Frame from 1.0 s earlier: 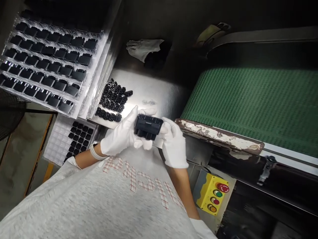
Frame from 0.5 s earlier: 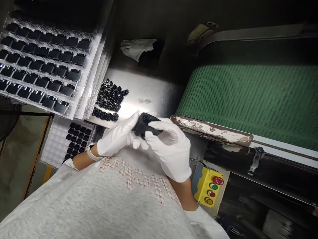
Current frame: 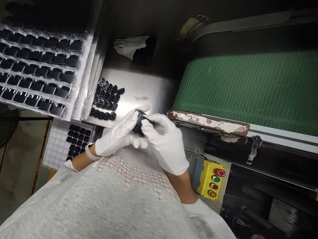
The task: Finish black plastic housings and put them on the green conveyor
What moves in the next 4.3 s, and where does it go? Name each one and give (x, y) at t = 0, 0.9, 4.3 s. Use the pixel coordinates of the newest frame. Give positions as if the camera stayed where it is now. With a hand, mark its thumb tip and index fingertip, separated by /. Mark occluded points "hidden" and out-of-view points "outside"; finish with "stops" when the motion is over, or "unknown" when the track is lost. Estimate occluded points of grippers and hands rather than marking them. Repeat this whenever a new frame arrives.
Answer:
right hand: (141, 121)/(140, 120) (147, 129)/(141, 127) unknown

